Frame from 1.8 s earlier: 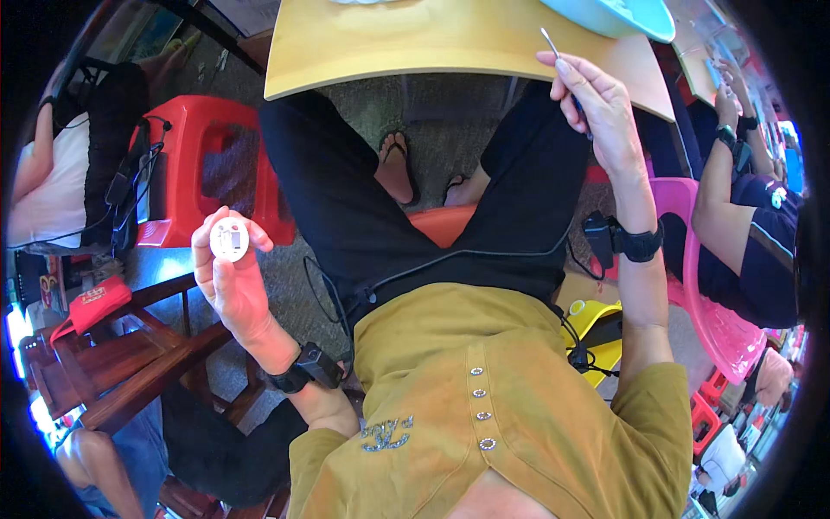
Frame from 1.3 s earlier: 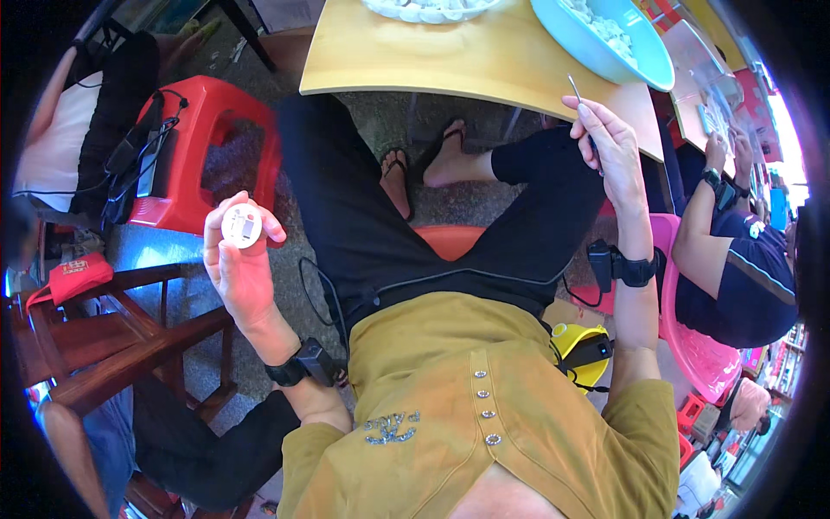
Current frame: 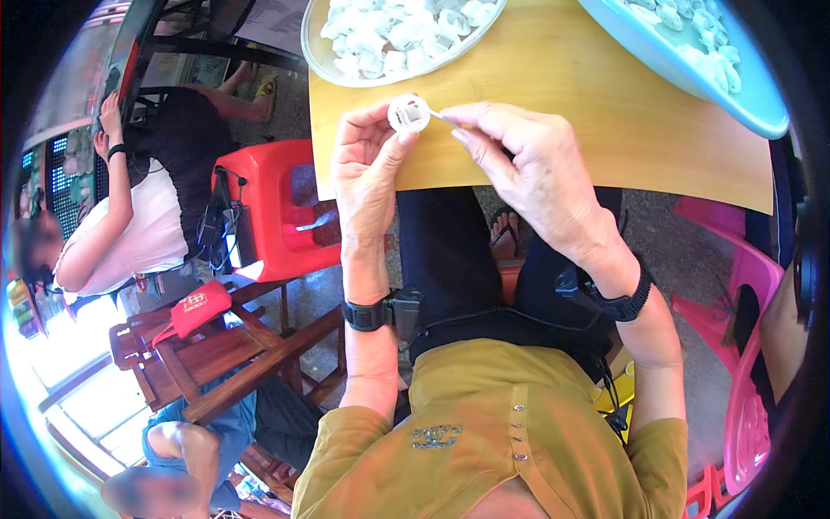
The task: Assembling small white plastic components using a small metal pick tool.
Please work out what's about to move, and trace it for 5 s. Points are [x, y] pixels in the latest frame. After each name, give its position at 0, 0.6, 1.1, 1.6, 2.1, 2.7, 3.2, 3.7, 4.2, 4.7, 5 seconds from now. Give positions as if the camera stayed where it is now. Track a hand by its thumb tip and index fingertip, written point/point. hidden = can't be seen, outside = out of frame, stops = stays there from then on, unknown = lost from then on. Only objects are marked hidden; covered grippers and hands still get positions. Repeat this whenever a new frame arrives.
round white plastic component: [409, 114] [417, 113] [424, 112] [424, 115] [430, 115] [427, 115] [429, 114] [430, 112] [437, 116] [441, 110] [438, 106]
right hand: [466, 136]/[459, 121] [467, 142]/[463, 133] [475, 143]/[461, 125] [477, 149]/[460, 125] [486, 170]/[454, 127] [482, 142]/[460, 121] [475, 138]/[452, 114] [475, 145]/[458, 119] [489, 156]/[468, 123] [485, 157]/[477, 122] [470, 144]/[473, 130]

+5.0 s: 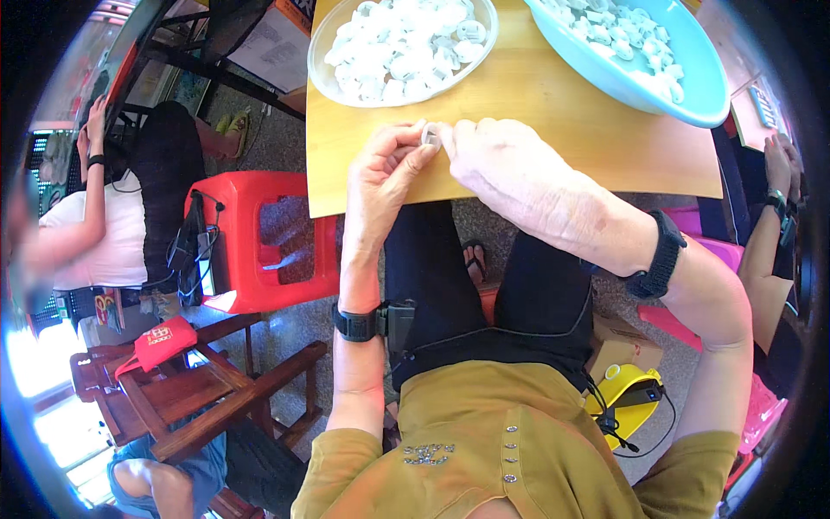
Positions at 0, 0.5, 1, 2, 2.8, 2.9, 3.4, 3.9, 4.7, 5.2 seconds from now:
thin metal pick tool: hidden hidden hidden hidden [441, 157] [441, 157] [425, 144] stops
round white plastic component: [429, 135] [427, 128] [424, 125] [427, 139] [420, 154] [419, 154] [411, 142] stops
left hand: [428, 152]/[428, 137] [428, 141]/[428, 124] [425, 135]/[425, 118] [428, 155]/[421, 134] [414, 166]/[406, 136] [411, 164]/[409, 137] [395, 136]/[411, 122] [407, 151]/[407, 120] stops
right hand: [460, 165]/[462, 155] [442, 166]/[444, 160] [442, 164]/[443, 145] [462, 161]/[462, 149] [479, 191]/[466, 170] [480, 189]/[466, 169] [468, 168]/[455, 154] [465, 171]/[459, 158] [464, 175]/[449, 154] [466, 171]/[453, 153]

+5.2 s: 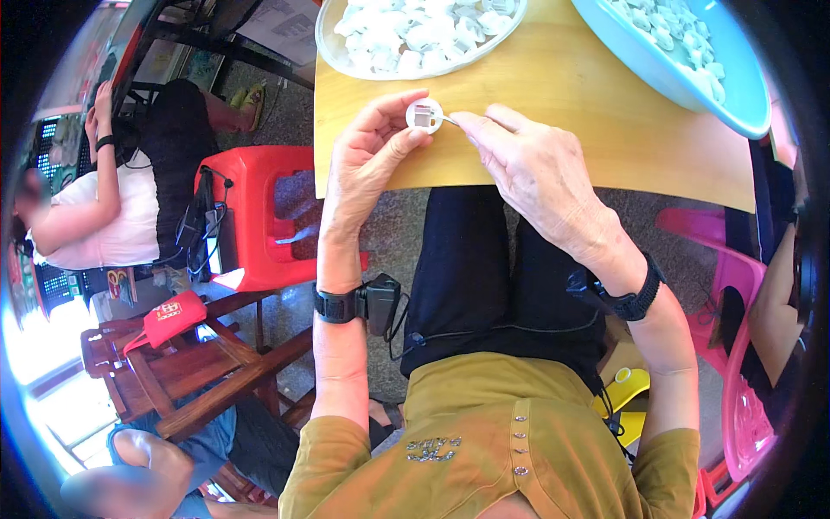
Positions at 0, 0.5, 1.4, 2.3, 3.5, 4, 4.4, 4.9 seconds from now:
round white plastic component: [424, 115] [427, 120] [428, 122] [430, 122] [435, 121] [436, 122] [437, 118] [402, 106]
left hand: [423, 131]/[420, 94] [429, 137]/[422, 100] [432, 142]/[428, 107] [430, 144]/[427, 105] [438, 142]/[436, 101] [441, 141]/[437, 103] [439, 135]/[438, 102] [407, 127]/[397, 92]
right hand: [487, 152]/[473, 131] [487, 156]/[474, 137] [476, 165]/[476, 149] [490, 163]/[462, 127] [496, 161]/[475, 133] [495, 168]/[478, 129] [492, 158]/[463, 106] [489, 151]/[468, 121]

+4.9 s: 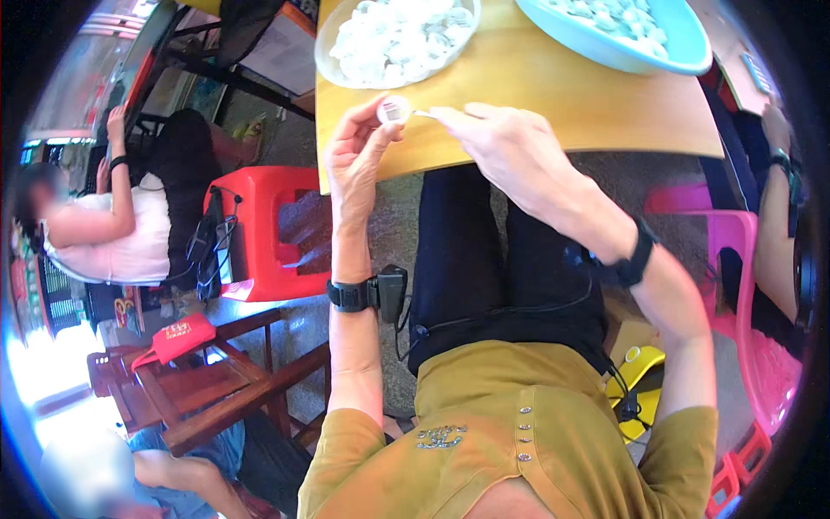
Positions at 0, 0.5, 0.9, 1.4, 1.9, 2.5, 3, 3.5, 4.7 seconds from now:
thin metal pick tool: [424, 113] [457, 135] [394, 149] [409, 143] [410, 144] [430, 132] [429, 130] [429, 128] [429, 139]
round white plastic component: [394, 112] [335, 150] [368, 154] [386, 150] [401, 151] [416, 138] [419, 136] [420, 134] [404, 135]
left hand: [400, 128]/[389, 100] [347, 161]/[316, 147] [380, 169]/[348, 150] [394, 170]/[373, 146] [410, 170]/[389, 143] [421, 158]/[415, 143] [421, 155]/[413, 131] [421, 152]/[413, 128] [409, 156]/[393, 113]
right hand: [468, 139]/[448, 117] [483, 158]/[464, 133] [451, 165]/[417, 142] [456, 166]/[436, 146] [460, 168]/[444, 148] [465, 154]/[457, 148] [462, 150]/[463, 150] [459, 156]/[452, 145] [468, 160]/[459, 148]

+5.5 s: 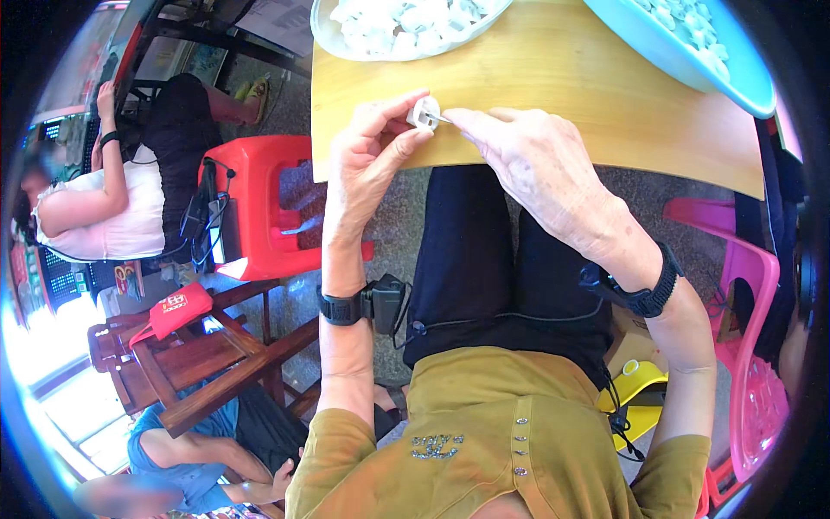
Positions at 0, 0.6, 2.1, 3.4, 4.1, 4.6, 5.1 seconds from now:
thin metal pick tool: [442, 118] [439, 122] [698, 19] [570, 106] [513, 116] [494, 122] [491, 123]
round white plastic component: hidden hidden hidden [507, 135] [468, 150] [448, 159] [446, 160]
left hand: [426, 136]/[419, 95] [428, 140]/[423, 96] [439, 68]/[441, 34] [497, 183]/[481, 120] [485, 177]/[454, 121] [435, 167]/[431, 139] [434, 162]/[429, 135]
right hand: [484, 146]/[469, 128] [485, 155]/[471, 136] [696, 31]/[695, 25] [531, 150]/[517, 116] [486, 147]/[478, 136] [467, 156]/[461, 145] [461, 158]/[459, 147]

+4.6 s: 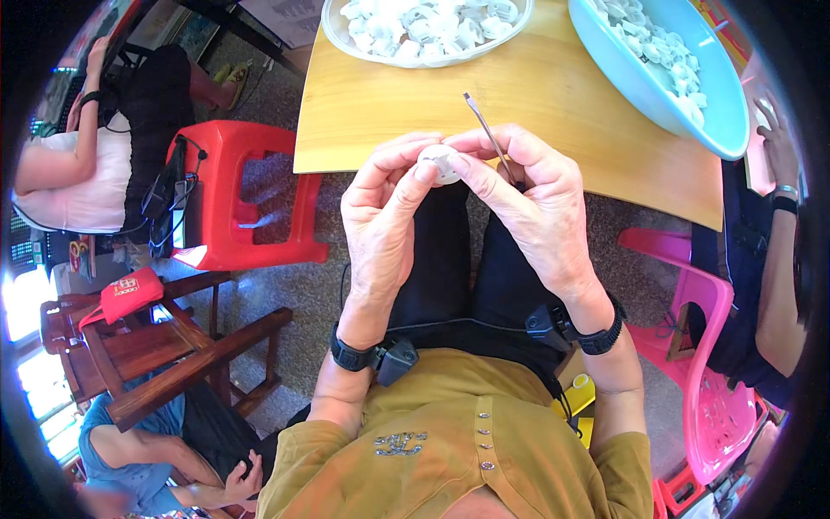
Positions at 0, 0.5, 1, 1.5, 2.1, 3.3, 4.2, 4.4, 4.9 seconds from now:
thin metal pick tool: [490, 136] [485, 137] [494, 125] [499, 121] [469, 100] [430, 111] [431, 113] hidden hidden
round white plastic component: [440, 165] [436, 166] [441, 152] [448, 150] [418, 121] [417, 111] [421, 114] [423, 113] hidden
left hand: [426, 171]/[424, 144] [424, 166]/[422, 140] [439, 174]/[430, 132] [446, 172]/[436, 127] [418, 136]/[403, 95] [416, 127]/[406, 93] [420, 133]/[416, 98] [421, 132]/[418, 96] [421, 130]/[424, 97]
right hand: [462, 164]/[455, 153] [453, 165]/[450, 155] [468, 144]/[455, 139] [459, 144]/[455, 139] [476, 128]/[471, 142] [460, 141]/[452, 125] [467, 150]/[450, 115] [453, 152]/[453, 137] [418, 155]/[426, 155]

